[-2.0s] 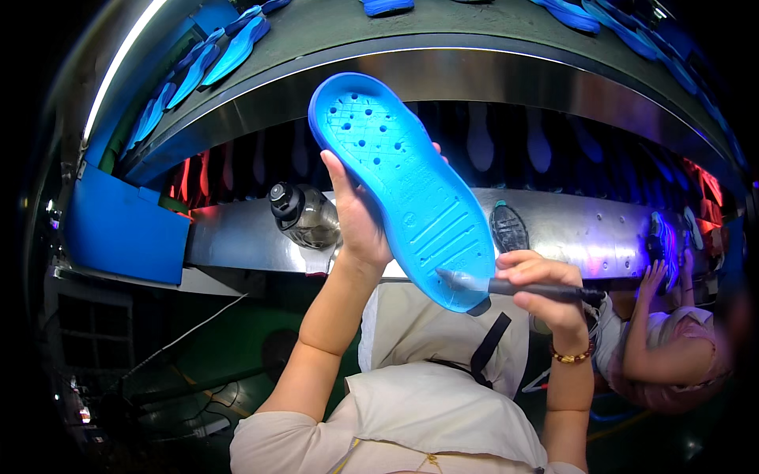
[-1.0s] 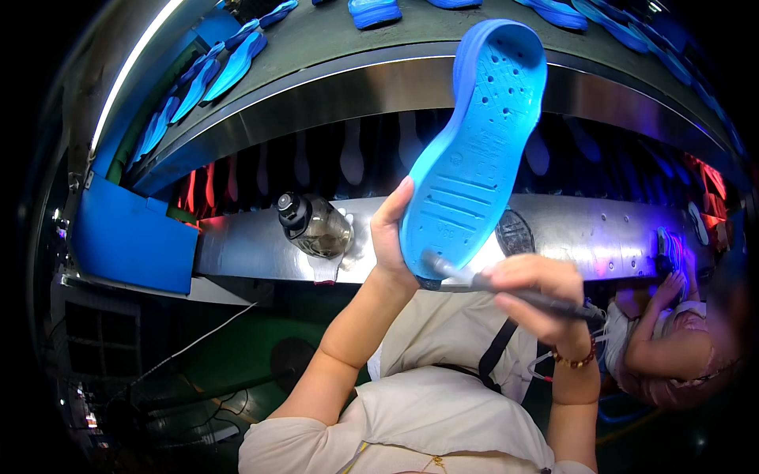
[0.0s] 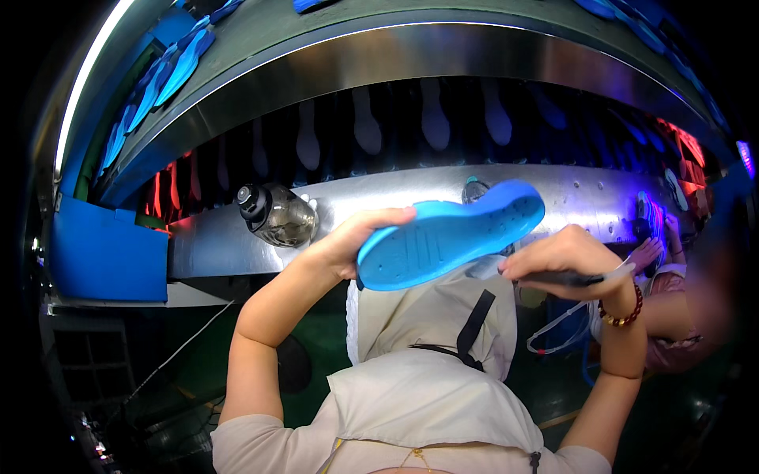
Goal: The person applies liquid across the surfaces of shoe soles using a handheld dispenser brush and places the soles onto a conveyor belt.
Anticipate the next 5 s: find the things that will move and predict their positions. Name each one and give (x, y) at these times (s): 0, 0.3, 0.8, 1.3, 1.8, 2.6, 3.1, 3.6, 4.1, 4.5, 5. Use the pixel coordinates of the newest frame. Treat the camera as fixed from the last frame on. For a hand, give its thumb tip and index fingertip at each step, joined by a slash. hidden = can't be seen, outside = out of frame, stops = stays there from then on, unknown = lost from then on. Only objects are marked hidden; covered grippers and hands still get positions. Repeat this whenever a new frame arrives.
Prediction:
black dispenser brush: (540, 275) (540, 250) (520, 163) (535, 165) (499, 114) (500, 111) (541, 211) (539, 232) (551, 232) (528, 203) (497, 199)
blue shoe sole: (451, 239) (442, 216) (458, 198) (260, 12) (234, 24) stops
blue shoe sole: (313, 4) (313, 4) (313, 4) (313, 4) outside outside (375, 69) (434, 227) (450, 218) (467, 226) (469, 225)
left hand: (417, 210)/(432, 225) (394, 192)/(423, 203) (411, 187)/(444, 193) (207, 53)/(255, 11) (337, 5)/outside outside (347, 158)/(362, 125) (404, 212)/(449, 211) (401, 195)/(462, 198) (406, 198)/(480, 199) (418, 199)/(473, 193)
right hand: (528, 283)/(515, 275) (528, 270)/(520, 252) (524, 175)/(528, 162) (536, 165)/(535, 143) (490, 105)/(520, 61) (492, 105)/(517, 63) (549, 205)/(534, 200) (530, 232)/(528, 215) (544, 239)/(542, 215) (530, 208)/(521, 189) (482, 192)/(483, 177)

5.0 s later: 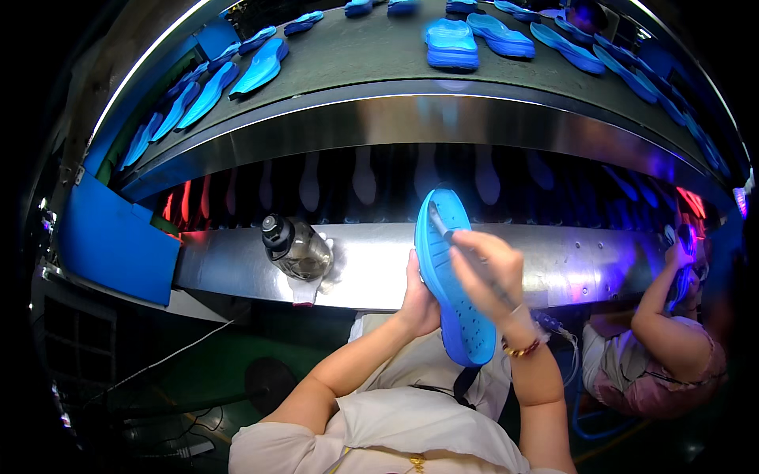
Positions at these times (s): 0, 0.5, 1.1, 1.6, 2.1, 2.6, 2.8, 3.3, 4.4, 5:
black dispenser brush: (472, 258) (496, 256) (495, 270) (497, 295) (498, 338) (496, 302) (487, 327) (508, 330) (499, 291) (484, 352)
blue shoe sole: (453, 278) (451, 280) (451, 281) (434, 253) (397, 230) (429, 199) (477, 216) (484, 287) (432, 279) (416, 254)
left hand: (405, 251)/(459, 249) (401, 246)/(474, 260) (404, 248)/(470, 261) (372, 242)/(458, 235) (329, 230)/(412, 203) (369, 223)/(445, 211) (408, 251)/(454, 233) (437, 264)/(465, 278) (383, 232)/(454, 233) (352, 220)/(433, 210)
right hand: (459, 252)/(460, 238) (478, 260)/(474, 243) (484, 274)/(482, 258) (495, 305)/(490, 289) (488, 348)/(483, 335) (496, 311)/(491, 292) (478, 339)/(472, 317) (497, 339)/(489, 326) (485, 296)/(484, 281) (471, 354)/(467, 339)

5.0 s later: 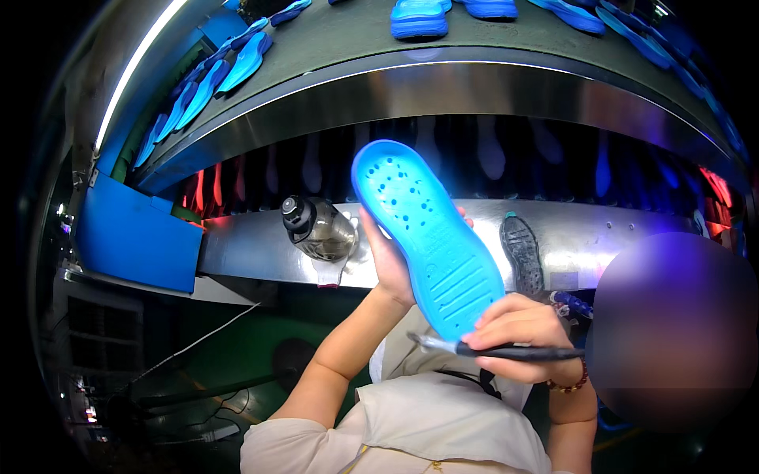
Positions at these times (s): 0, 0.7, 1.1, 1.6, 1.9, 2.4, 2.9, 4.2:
black dispenser brush: (498, 351) (521, 306) (508, 312) (508, 317) (527, 296) (537, 339) (560, 313) (581, 302)
blue shoe sole: (429, 241) (416, 216) (479, 187) (480, 168) (492, 164) (521, 264) (507, 267) (306, 36)
left hand: (359, 207)/(446, 192) (341, 179)/(432, 160) (414, 220)/(469, 210) (404, 202)/(463, 186) (414, 190)/(471, 181) (487, 232)/(507, 246) (469, 244)/(478, 253) (401, 28)/(380, 15)
right hand: (484, 352)/(480, 337) (519, 319)/(512, 300) (506, 322)/(503, 301) (500, 328)/(496, 306) (512, 318)/(508, 300) (522, 337)/(511, 328) (549, 317)/(541, 304) (575, 293)/(568, 286)

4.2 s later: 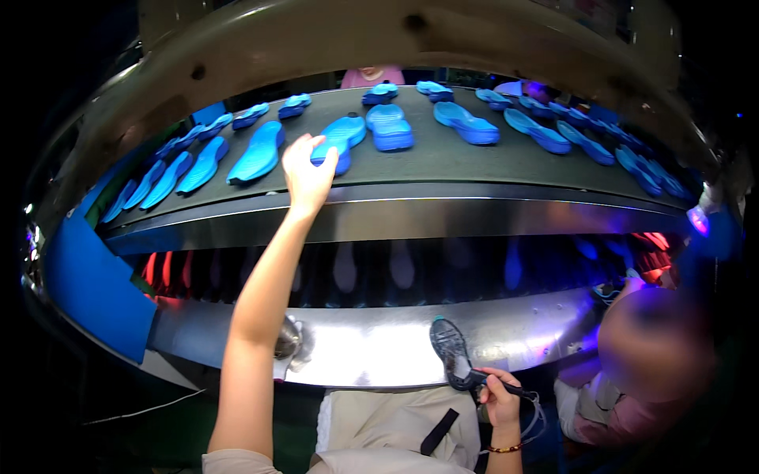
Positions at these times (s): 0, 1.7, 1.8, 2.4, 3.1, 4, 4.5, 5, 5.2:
black dispenser brush: (492, 382) (448, 350) (440, 335) (422, 408) (431, 369) (436, 383) (426, 401) (451, 406) (460, 407)
blue shoe sole: (339, 141) (400, 364) (396, 367) (370, 355) (381, 346) (353, 313) (417, 320) (413, 375) (401, 378)
left hand: (324, 155)/(310, 141) (360, 339)/(422, 351) (358, 344)/(420, 352) (334, 337)/(388, 340) (334, 334)/(384, 320) (299, 304)/(371, 292) (367, 336)/(407, 330) (391, 359)/(409, 369) (380, 357)/(398, 369)
right hand: (484, 375)/(478, 370) (446, 353)/(442, 342) (435, 336)/(432, 327) (405, 410)/(399, 401) (424, 378)/(418, 363) (435, 390)/(428, 377) (420, 408)/(412, 395) (445, 416)/(432, 409) (452, 415)/(436, 409)

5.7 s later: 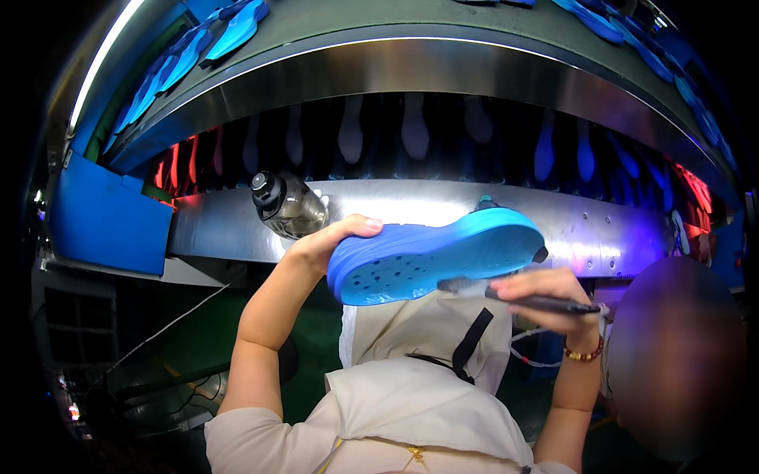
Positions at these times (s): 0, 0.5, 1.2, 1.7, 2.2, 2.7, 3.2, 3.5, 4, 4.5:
black dispenser brush: (519, 297) (485, 279) (486, 328) (485, 312) (500, 300) (502, 306) (521, 340) (534, 329) (510, 261) (500, 232)
blue shoe sole: (435, 257) (442, 240) (405, 205) (453, 163) (460, 145) (495, 185) (482, 271) (475, 265) (492, 229) (481, 220)
left hand: (377, 222)/(407, 232) (396, 195)/(465, 202) (340, 176)/(430, 165) (390, 192)/(445, 178) (380, 176)/(441, 161) (421, 170)/(471, 177) (462, 236)/(471, 251) (453, 236)/(464, 250) (465, 226)/(481, 227) (460, 220)/(472, 218)
right hand: (509, 311)/(504, 294) (481, 284)/(478, 271) (477, 337)/(471, 323) (476, 320)/(478, 301) (491, 307)/(488, 292) (493, 318)/(491, 304) (513, 341)/(496, 338) (526, 327)/(509, 322) (499, 256)/(494, 259) (495, 210)/(491, 225)

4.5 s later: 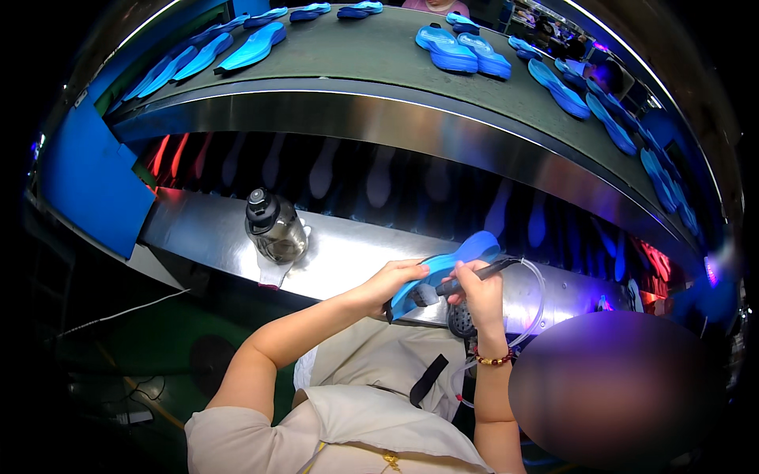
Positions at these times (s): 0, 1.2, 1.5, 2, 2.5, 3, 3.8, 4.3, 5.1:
black dispenser brush: (460, 282) (510, 329) (504, 335) (498, 330) (494, 330) (485, 316) (488, 320) (482, 313) (485, 325)
blue shoe sole: (444, 271) (326, 30) stops
blue shoe sole: (446, 49) (446, 49) (446, 49) (446, 49) (446, 49) (446, 49) (446, 49) (446, 49) (416, 34)
left hand: (427, 267)/(437, 268) (416, 358)/(431, 371) (381, 430)/(376, 436) (400, 431)/(399, 433) (399, 406)/(392, 411) (401, 395)/(397, 404) (317, 230)/(335, 222) (339, 189)/(340, 195) (463, 71)/(447, 49)
right hand: (459, 262)/(453, 275) (518, 332)/(517, 324) (512, 337)/(511, 331) (502, 330)/(502, 322) (491, 324)/(491, 317) (481, 311)/(480, 303) (488, 313)/(486, 306) (488, 313)/(486, 307) (482, 319)/(482, 313)

